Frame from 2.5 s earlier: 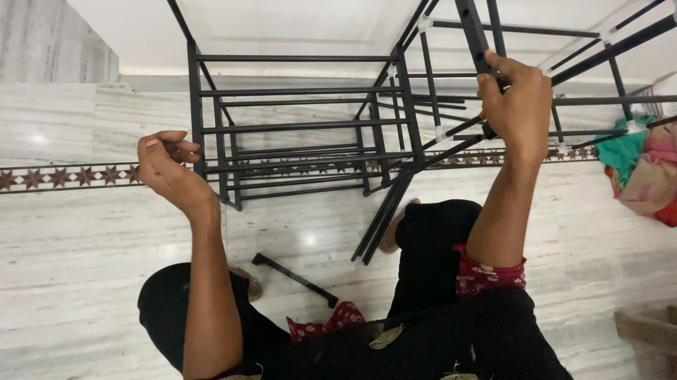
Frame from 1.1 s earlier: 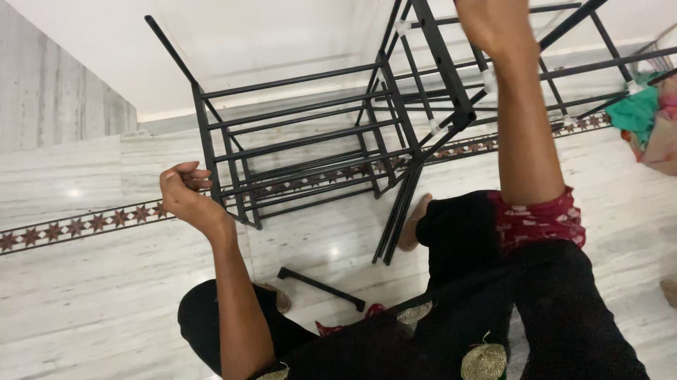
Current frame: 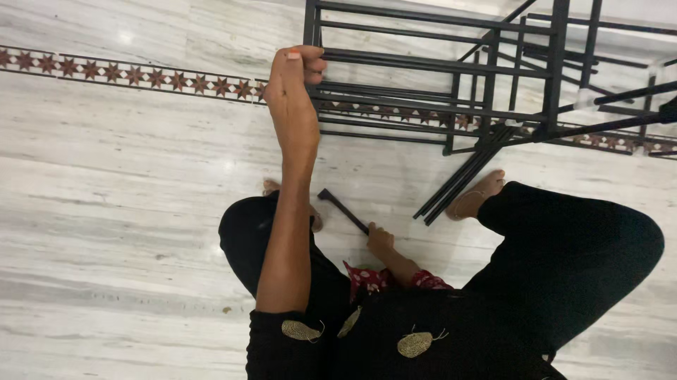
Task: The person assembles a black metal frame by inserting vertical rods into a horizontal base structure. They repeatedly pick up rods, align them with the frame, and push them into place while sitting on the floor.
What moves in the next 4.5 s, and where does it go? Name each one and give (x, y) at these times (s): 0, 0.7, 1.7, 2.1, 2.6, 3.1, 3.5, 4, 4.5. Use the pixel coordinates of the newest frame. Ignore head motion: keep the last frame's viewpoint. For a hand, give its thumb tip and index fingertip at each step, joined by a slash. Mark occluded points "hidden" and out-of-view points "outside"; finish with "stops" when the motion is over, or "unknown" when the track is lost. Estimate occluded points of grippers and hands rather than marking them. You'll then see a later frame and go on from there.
black side bracket with holes: (351, 216) (355, 161) (474, 94) (510, 78) (564, 35) outside outside outside outside
left hand: (291, 56)/(321, 56) (288, 43)/(309, 40) (449, 110)/(442, 76) (457, 113)/(439, 70) (437, 95)/(431, 67) (278, 10)/outside (267, 6)/outside (284, 13)/outside (298, 26)/(281, 2)
right hand: (366, 238)/(370, 224) (384, 180)/(382, 168) (473, 155)/(469, 131) (454, 137)/(446, 129) (477, 119)/(461, 115) (481, 130)/(465, 127) (483, 131)/(467, 127) (481, 133)/(467, 130) (478, 134)/(464, 131)

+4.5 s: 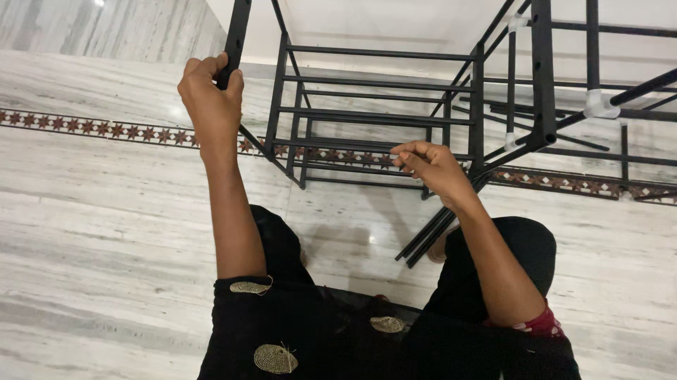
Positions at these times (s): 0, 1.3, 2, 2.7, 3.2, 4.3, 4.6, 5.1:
black side bracket with holes: (238, 23) (236, 26) (247, 6) (233, 32) stops
black metal rod: (436, 220) (436, 220) (436, 220) (436, 220) (433, 203) (441, 214) (457, 206) (471, 204)
black metal rod: (442, 225) (442, 225) (442, 225) (442, 225) (440, 207) (445, 218) (459, 210) (482, 211)
left hand: (238, 73)/(224, 58) (221, 61)/(209, 51) (256, 21)/outside (356, 151)/(357, 133) (350, 144)/(350, 141) (350, 150)/(359, 144) (356, 159)/(360, 146) (360, 153)/(362, 143)
right hand: (402, 153)/(394, 153) (397, 157)/(389, 156) (400, 155)/(391, 154) (410, 173)/(408, 167) (407, 222)/(408, 219) (409, 229)/(407, 234) (419, 227)/(419, 233) (412, 229)/(408, 236)

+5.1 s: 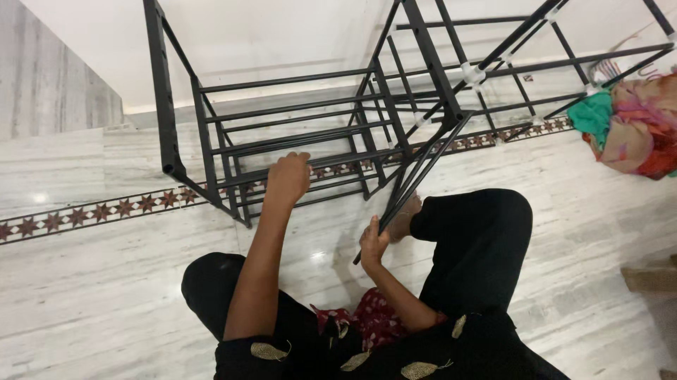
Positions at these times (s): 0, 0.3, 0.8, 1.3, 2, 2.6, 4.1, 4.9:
black side bracket with holes: (161, 79) (161, 79) (161, 79) (161, 79) (161, 79) (202, 107) (200, 98) (201, 96)
black metal rod: (410, 177) (527, 112) (290, 137) (280, 133) (298, 134) (314, 146) (333, 142) (337, 135)
black metal rod: (421, 179) (538, 139) (289, 140) (286, 151) (102, 192) (183, 176) (191, 168) (195, 166)
left hand: (311, 169)/(308, 160) (314, 159)/(312, 149) (329, 146)/(330, 126) (327, 148)/(328, 145) (137, 177)/(146, 163) (185, 153)/(205, 164) (200, 144)/(213, 159) (202, 142)/(201, 141)
right hand: (375, 217)/(374, 225) (412, 168)/(407, 179) (364, 153)/(360, 143) (366, 151)/(360, 136) (370, 139)/(366, 127) (373, 143)/(363, 129) (377, 140)/(378, 130) (378, 130)/(383, 120)

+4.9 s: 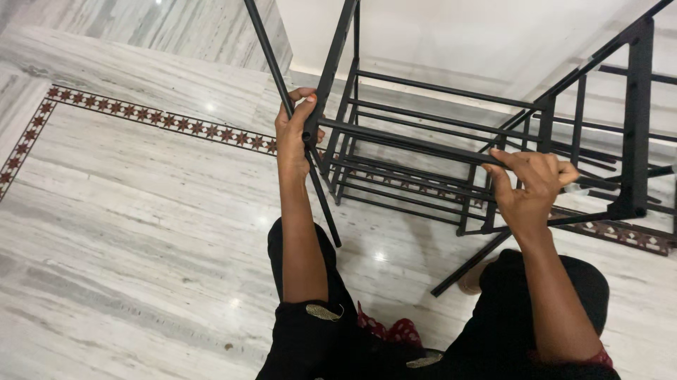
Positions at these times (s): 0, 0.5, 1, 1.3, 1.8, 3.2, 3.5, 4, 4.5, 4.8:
black side bracket with holes: (637, 118) (637, 118) (637, 118) (637, 118) (620, 110) (625, 116) stops
black side bracket with holes: (333, 58) (335, 58) (337, 52) (330, 57) (316, 51) (337, 55) stops
black metal rod: (290, 112) (293, 110) (287, 103) (282, 103) (279, 104) (405, 161) (406, 159) (408, 157) (412, 153) (413, 153)
left hand: (312, 97)/(312, 96) (314, 95)/(320, 92) (309, 95)/(315, 88) (303, 90)/(306, 92) (290, 82)/(299, 80) (417, 158)/(423, 136) (418, 157)/(422, 138) (425, 153)/(423, 138) (421, 150)/(425, 133) (418, 150)/(425, 133)
right hand: (483, 165)/(495, 157) (482, 162)/(492, 156) (477, 160)/(480, 161) (478, 167)/(488, 151) (565, 181)/(606, 151) (632, 182)/(614, 163) (633, 184)/(615, 165) (637, 184)/(616, 164) (639, 188)/(614, 162) (631, 184)/(613, 161)

